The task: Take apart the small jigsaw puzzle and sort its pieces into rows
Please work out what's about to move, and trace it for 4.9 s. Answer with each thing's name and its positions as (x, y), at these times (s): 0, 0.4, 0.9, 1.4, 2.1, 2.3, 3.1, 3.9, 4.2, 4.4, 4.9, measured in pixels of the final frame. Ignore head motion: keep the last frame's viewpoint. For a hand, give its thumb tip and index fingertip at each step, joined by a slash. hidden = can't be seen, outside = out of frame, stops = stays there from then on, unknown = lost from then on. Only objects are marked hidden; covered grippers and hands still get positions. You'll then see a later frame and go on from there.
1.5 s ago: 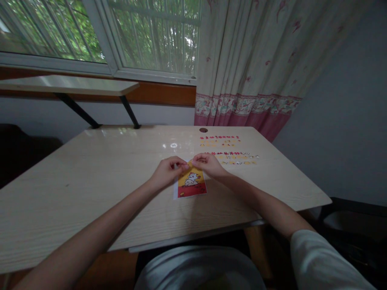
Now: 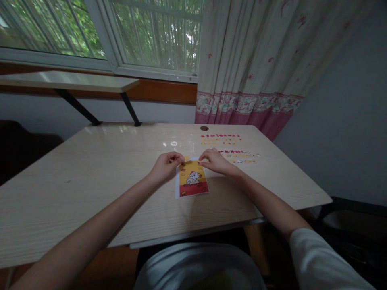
small yellow jigsaw piece: (186, 159) (186, 158) (189, 163) (193, 162) (242, 142) (239, 140) (234, 139) (239, 139) (239, 143) stops
left hand: (185, 159)/(184, 162) (184, 159)/(183, 162) (186, 162)/(185, 164) (187, 164)/(187, 165) (175, 160)/(177, 160) (175, 160)/(176, 161) (175, 160)/(176, 161) (175, 160)/(176, 161) (176, 160)/(177, 161) (176, 161)/(178, 162) (180, 164)/(182, 163)
right hand: (199, 164)/(200, 162) (200, 164)/(200, 161) (195, 164)/(192, 156) (195, 165)/(193, 159) (241, 144)/(241, 142) (239, 141)/(238, 140) (237, 142)/(234, 141) (242, 139)/(239, 138) (252, 144)/(248, 145) (252, 145)/(248, 145) (232, 145)/(229, 145)

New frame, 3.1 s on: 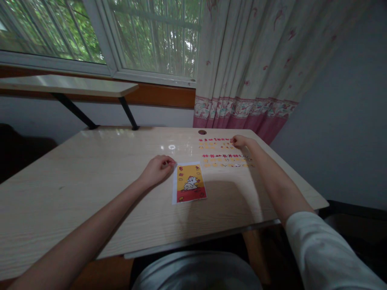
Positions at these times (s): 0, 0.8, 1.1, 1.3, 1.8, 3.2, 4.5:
left hand: (173, 164)/(174, 165) (173, 164)/(174, 165) (173, 165)/(175, 166) (174, 165)/(176, 167) (178, 169)/(180, 167) (182, 172)/(185, 170) (175, 166)/(175, 170)
right hand: (235, 146)/(232, 145) (239, 143)/(236, 142) (249, 148)/(246, 149) (250, 149)/(246, 149) (230, 149)/(227, 149) (198, 173)/(197, 169) (191, 177)/(184, 171)

